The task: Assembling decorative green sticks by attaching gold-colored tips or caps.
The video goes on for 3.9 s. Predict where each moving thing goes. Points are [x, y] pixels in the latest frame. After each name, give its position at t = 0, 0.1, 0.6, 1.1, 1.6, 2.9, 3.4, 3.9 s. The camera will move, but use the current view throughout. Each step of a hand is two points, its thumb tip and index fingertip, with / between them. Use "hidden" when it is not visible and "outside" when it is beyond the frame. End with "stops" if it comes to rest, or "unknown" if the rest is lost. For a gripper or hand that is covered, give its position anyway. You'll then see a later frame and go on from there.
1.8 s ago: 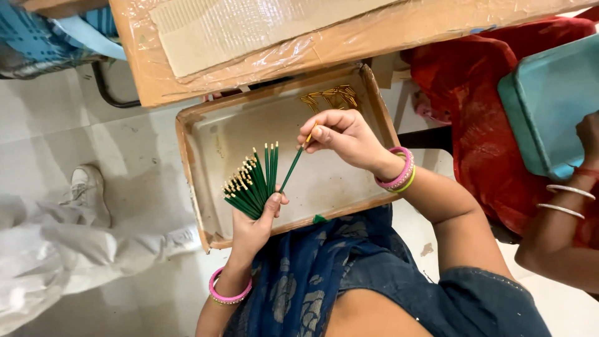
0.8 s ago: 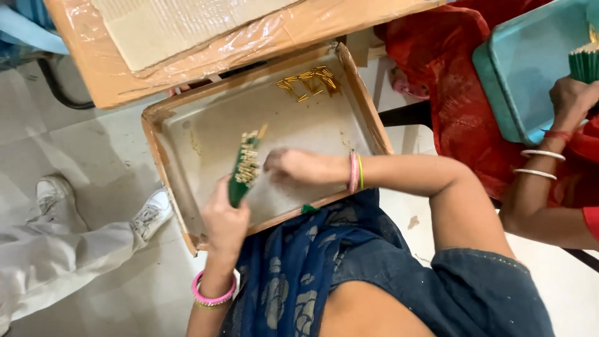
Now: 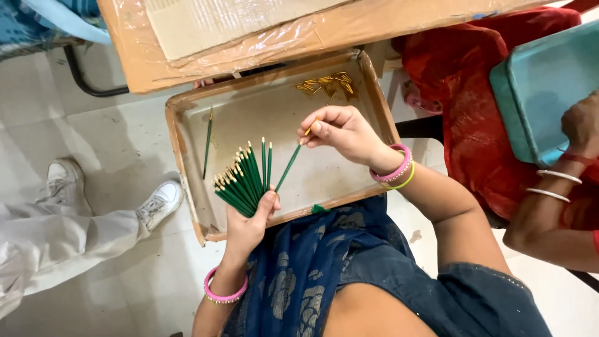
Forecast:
bundle of green sticks: [243, 183] [244, 186] [262, 177] [215, 169] [229, 168] [226, 167] [245, 183] [268, 179]
green stick: [288, 167] [290, 170] [294, 172] [251, 156] [214, 143] stops
green stick: hidden hidden hidden hidden [247, 156] [257, 147] [290, 172] [282, 163]
gold cap: [308, 130] [307, 137] [308, 149] hidden hidden [224, 114] stops
gold cap: hidden hidden hidden hidden hidden [313, 119] [308, 143] [293, 141]
left hand: [271, 192]/[273, 190] [271, 195]/[275, 194] [280, 192]/[282, 192] [234, 181]/[237, 176] [253, 179]/[257, 181] [251, 181]/[256, 175] [271, 196]/[274, 192] [271, 193]/[267, 179]
right hand: [317, 125]/[306, 126] [315, 127]/[304, 131] [306, 148]/[305, 151] [338, 121]/[332, 117] [339, 94]/[330, 86] [318, 119]/[314, 118] [317, 140]/[305, 140] [287, 157]/[285, 160]

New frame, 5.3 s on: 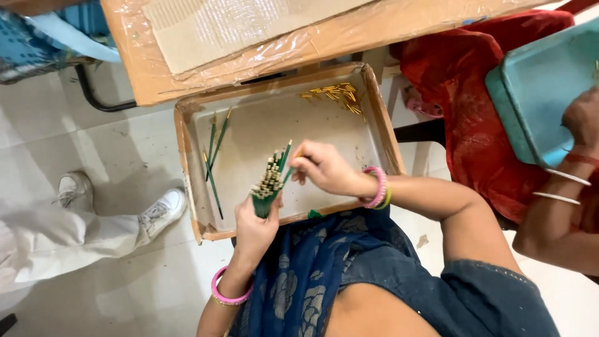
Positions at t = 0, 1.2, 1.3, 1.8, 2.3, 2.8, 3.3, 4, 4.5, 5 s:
bundle of green sticks: [268, 183] [244, 184] [247, 187] [242, 191] [248, 199] [264, 197] [221, 187] [256, 191] [265, 180] [228, 173]
green stick: hidden [288, 166] [291, 166] [289, 166] [295, 186] [278, 185] [248, 169] [211, 150] stops
green stick: hidden hidden hidden hidden hidden hidden hidden [298, 180] [280, 161] hidden
gold cap: hidden hidden hidden hidden hidden hidden hidden [314, 153] [292, 139] hidden
left hand: [278, 196]/[277, 188] [268, 195]/[273, 192] [267, 198]/[272, 195] [267, 202]/[272, 198] [278, 207]/[280, 203] [279, 201]/[276, 192] [242, 190]/[243, 184] [279, 199]/[281, 197] [271, 191]/[265, 182] [248, 183]/[252, 181]
right hand: [292, 161]/[291, 165] [319, 145]/[317, 135] [316, 153]/[315, 146] [317, 152]/[313, 148] [325, 149]/[315, 153] [294, 167]/[293, 167] [330, 107]/[325, 102] [322, 144]/[312, 147] [282, 173]/[282, 168] [315, 116]/[306, 109]

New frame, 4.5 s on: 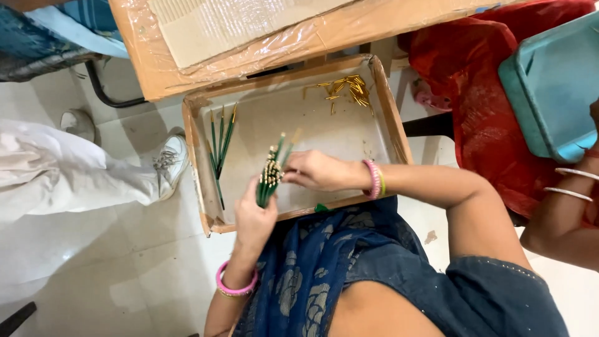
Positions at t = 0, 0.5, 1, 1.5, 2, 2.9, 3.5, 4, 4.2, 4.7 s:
bundle of green sticks: [269, 178] [233, 171] [255, 182] [260, 191] [268, 186] [267, 189] [267, 188] [273, 183] stops
green stick: hidden hidden [291, 167] [298, 185] [302, 183] [303, 186] stops
gold cap: hidden hidden hidden [313, 161] hidden hidden hidden [323, 157] stops
left hand: [275, 189]/[269, 179] [252, 181]/[257, 179] [279, 192]/[282, 191] [282, 200]/[286, 197] [288, 199]/[294, 198] [289, 201]/[295, 199] [290, 201]/[295, 199] [293, 203]/[300, 200] [295, 198]/[300, 194] [294, 200]/[299, 195]
right hand: [286, 171]/[286, 166] [319, 114]/[310, 108] [320, 137]/[311, 136] [320, 153]/[313, 154] [315, 159]/[316, 164] [316, 159]/[316, 164] [316, 159]/[316, 165] [318, 164]/[318, 169] [319, 156]/[317, 162] [319, 159]/[320, 160]

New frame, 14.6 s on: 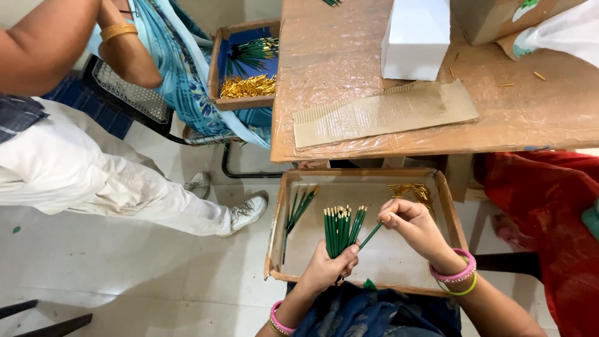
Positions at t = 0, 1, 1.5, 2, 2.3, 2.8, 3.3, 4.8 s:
bundle of green sticks: [341, 231] [340, 232] [340, 232] [339, 233] [340, 232] [340, 232] [334, 236] [314, 226]
left hand: [357, 247]/[360, 248] [357, 247]/[360, 249] [357, 247]/[360, 248] [356, 249]/[360, 250] [357, 248]/[360, 249] [357, 248]/[360, 249] [355, 254]/[358, 253] [330, 239]/[331, 240]
right hand: [385, 218]/[382, 222] [385, 218]/[382, 222] [385, 218]/[382, 222] [385, 219]/[382, 222] [385, 218]/[381, 222] [384, 218]/[382, 222] [398, 220]/[383, 216] [415, 206]/[414, 195]

